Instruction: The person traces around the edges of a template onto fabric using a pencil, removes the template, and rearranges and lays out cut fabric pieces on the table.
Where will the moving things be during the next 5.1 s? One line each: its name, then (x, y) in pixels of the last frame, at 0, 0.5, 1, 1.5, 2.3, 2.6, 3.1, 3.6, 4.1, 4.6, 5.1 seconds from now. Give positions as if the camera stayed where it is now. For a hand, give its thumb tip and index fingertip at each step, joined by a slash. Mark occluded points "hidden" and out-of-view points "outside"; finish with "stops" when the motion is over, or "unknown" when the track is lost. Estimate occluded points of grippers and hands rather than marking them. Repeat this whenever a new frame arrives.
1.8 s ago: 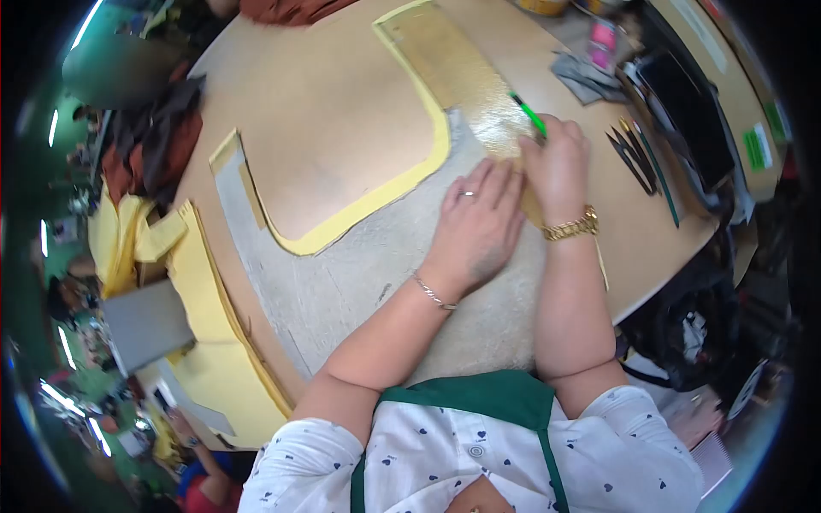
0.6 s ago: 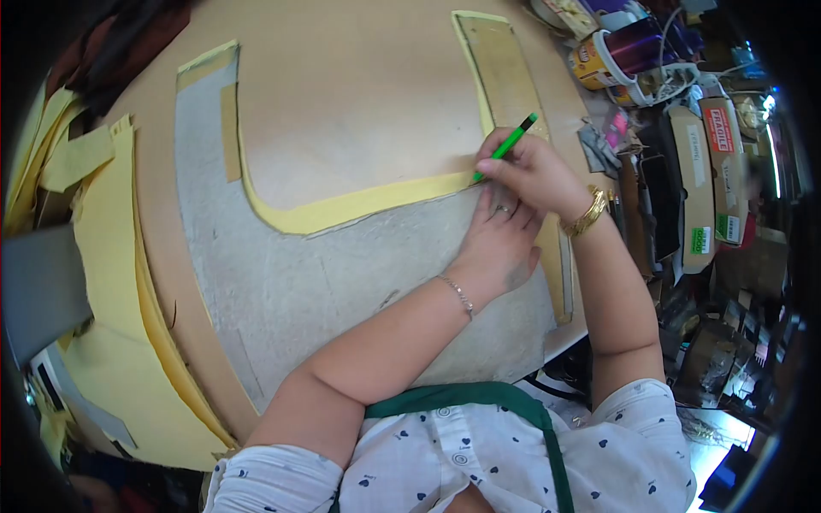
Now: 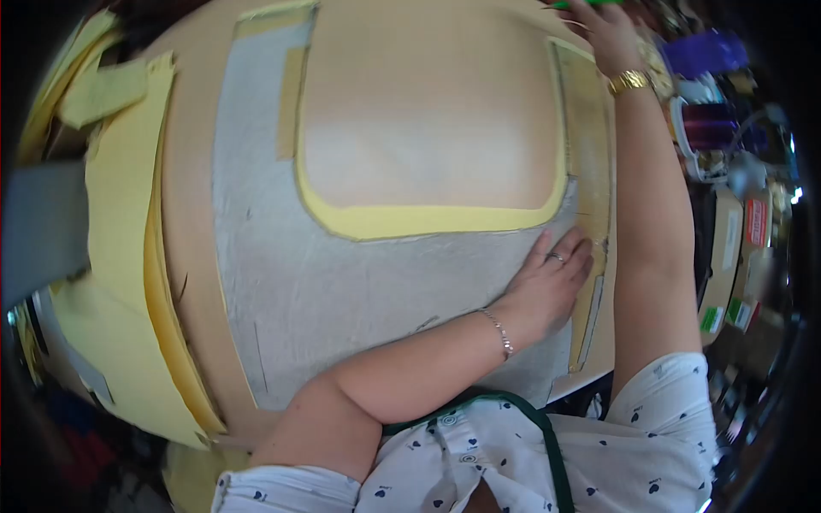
green pencil: (571, 4) (371, 199) (594, 189) (592, 16) (597, 37) (592, 33) (642, 118) (650, 227) (615, 353) (648, 205) (643, 147)
left hand: (568, 296)/(588, 260) (581, 295)/(590, 254) (570, 300)/(589, 260) (575, 300)/(591, 262) (590, 120)/(583, 80) (594, 132)/(585, 81) (599, 153)/(602, 95) (598, 153)/(597, 97) stops
right hand: outside/(572, 1) (336, 232)/(347, 224) (568, 205)/(569, 204) (578, 12)/(578, 17) (581, 33)/(579, 33) (577, 31)/(579, 36) (632, 106)/(625, 107) (640, 224)/(633, 226) (607, 344)/(608, 342) (643, 193)/(634, 191) (633, 140)/(629, 143)

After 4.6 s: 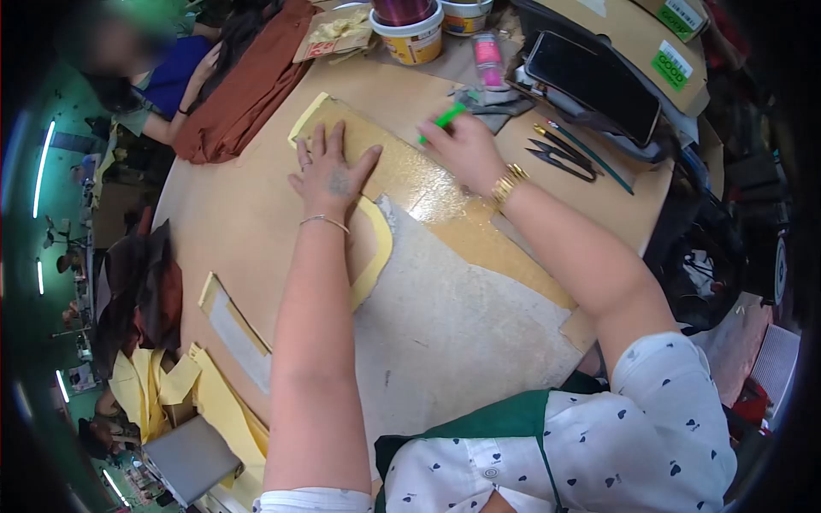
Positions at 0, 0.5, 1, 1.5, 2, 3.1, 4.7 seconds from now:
green pencil: (445, 119) (390, 96) (680, 348) (583, 250) (546, 232) (586, 273) (548, 179)
grey cardboard template with taped edge: (423, 327) (423, 327) (423, 327) (416, 346) (414, 324) (436, 336) (422, 282)
yellow U-cut fabric piece: (371, 272) (371, 272) (371, 272) (371, 272) (371, 272) (371, 272) outside
left hand: (378, 153)/(336, 125) (380, 153)/(338, 127) (328, 160)/(305, 145) (295, 483)/(291, 469) (337, 480)/(324, 469) (345, 467)/(326, 465) outside
right hand: (420, 129)/(424, 132) (373, 113)/(384, 110) (656, 348)/(660, 344) (576, 270)/(576, 254) (533, 253)/(548, 237) (564, 294)/(580, 273) (524, 208)/(553, 170)

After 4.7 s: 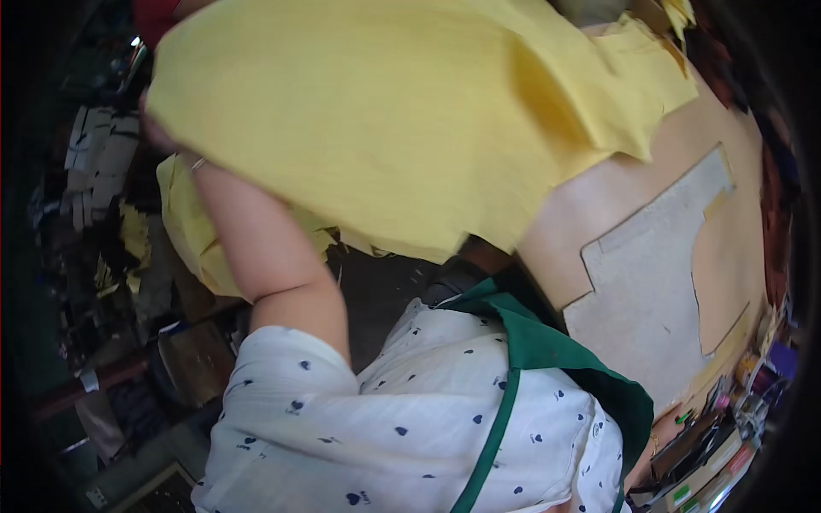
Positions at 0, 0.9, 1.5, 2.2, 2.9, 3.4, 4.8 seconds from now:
grey cardboard template with taped edge: (648, 301) (660, 287) (645, 315) (632, 319) (631, 316) (676, 235) (707, 200)
yellow U-cut fabric piece: (385, 122) (244, 210) (249, 208) (357, 225) stops
yellow U-cut fabric piece: (578, 83) (578, 83) (578, 83) (527, 69) (595, 121) (643, 281) hidden
left hand: (192, 77)/(202, 71) (217, 234)/(187, 249) (202, 216)/(186, 214) (603, 170)/(593, 147) (673, 107)/(645, 94) (652, 376)/(668, 360) unknown
right hand: (682, 403)/(679, 419) (684, 399)/(681, 418) (682, 405)/(679, 420) (680, 407)/(673, 421) (679, 409)/(674, 419) (673, 410)/(671, 398) unknown

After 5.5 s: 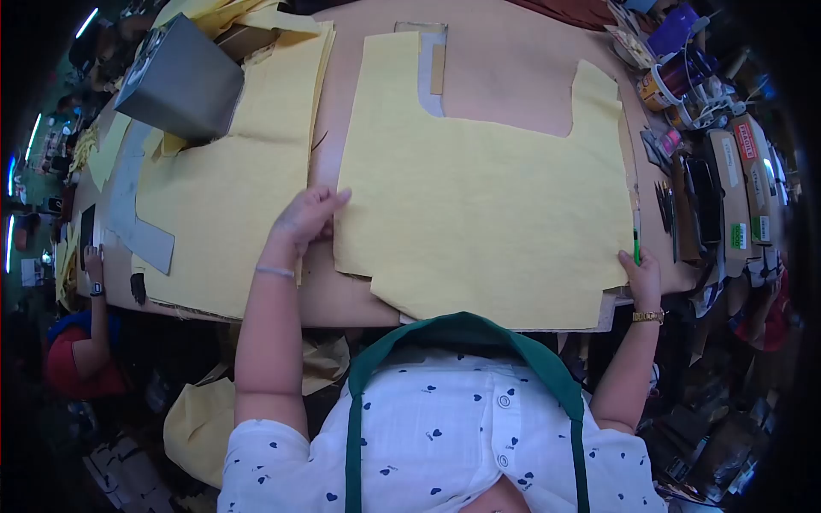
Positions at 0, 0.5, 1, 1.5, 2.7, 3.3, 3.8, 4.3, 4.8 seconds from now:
green pencil: (638, 249) (627, 244) (643, 243) (652, 213) (665, 211) (759, 236) (762, 283) (743, 353) (733, 379)
grey cardboard template with taped edge: (432, 77) (432, 77) (432, 75) (614, 303) (624, 306) (706, 205) (700, 160) (728, 221) (732, 224)
yellow U-cut fabric piece: (481, 212) (482, 217) (488, 215) (482, 212) (509, 221) (509, 221) (509, 221) (509, 221) (528, 225)
left hand: (349, 192)/(349, 204) (390, 24)/(389, 21) (407, 207)/(398, 171) (378, 270)/(358, 243) (379, 293)/(357, 255) (427, 277)/(398, 230) (427, 274)/(401, 228) (573, 89)/(550, 105) (599, 94)/(585, 96)
right hand: (620, 252)/(623, 255) (617, 244)/(628, 254) (634, 240)/(638, 252) (638, 216)/(640, 221) (651, 212)/(644, 206) (746, 222)/(739, 216) (761, 248)/(758, 255) (750, 324)/(749, 323) (740, 353)/(740, 354)

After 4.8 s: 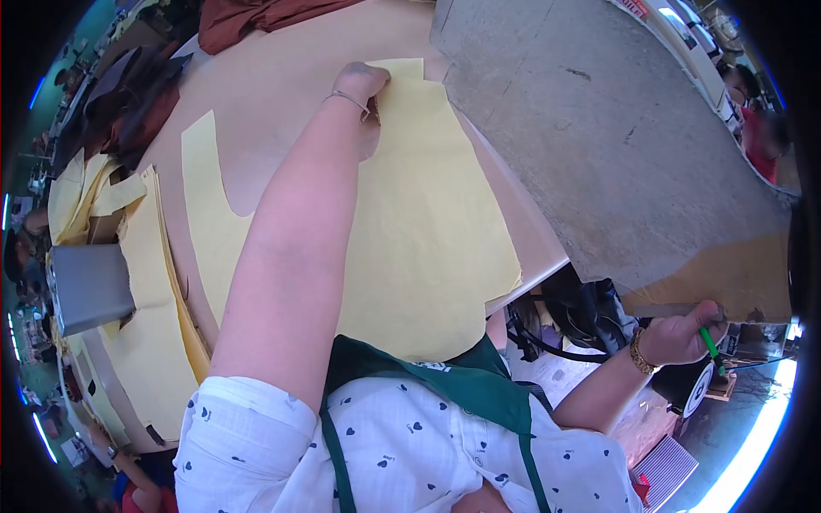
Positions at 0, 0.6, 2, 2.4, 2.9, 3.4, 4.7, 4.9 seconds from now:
green pencil: (709, 342) (715, 350) (744, 450) (769, 376) (516, 170) (484, 162) stops
grey cardboard template with taped edge: (616, 160) (603, 155) (628, 186) (520, 181) (303, 301) (318, 277) stops
yellow U-cut fabric piece: (410, 237) (308, 172) stops
left hand: (394, 69)/(386, 80) (301, 139)/(277, 118) (211, 292)/(194, 281) (185, 292)/(187, 265) (198, 322)/(196, 307) (213, 295)/(209, 287) (221, 295)/(196, 290) (224, 295)/(196, 289)
right hand: (711, 308)/(714, 298) (717, 312)/(717, 308) (748, 411)/(752, 384) (758, 352)/(749, 337) (488, 177)/(493, 168) (469, 169)/(477, 162) (462, 166)/(480, 163) (461, 167)/(480, 167)

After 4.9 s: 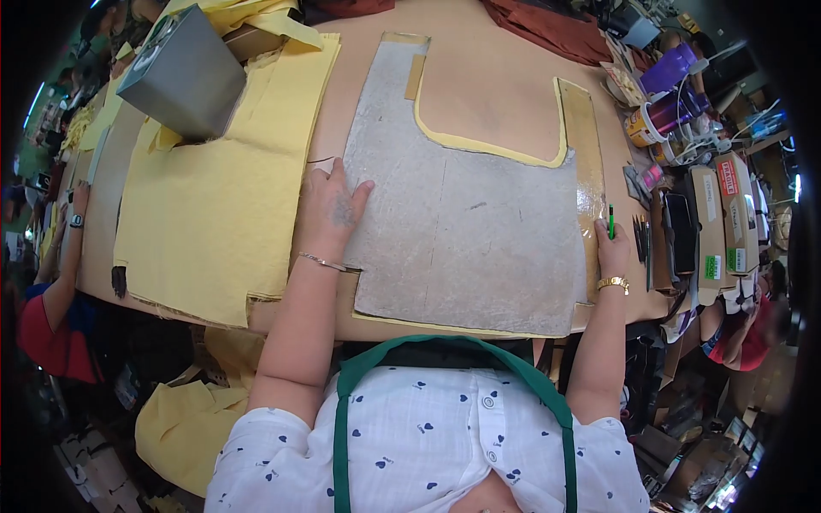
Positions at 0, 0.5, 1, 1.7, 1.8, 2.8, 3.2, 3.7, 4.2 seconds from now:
left hand: (368, 186)/(333, 162) (331, 195)/(327, 183) (338, 200)/(331, 186) (337, 200)/(332, 188) unknown

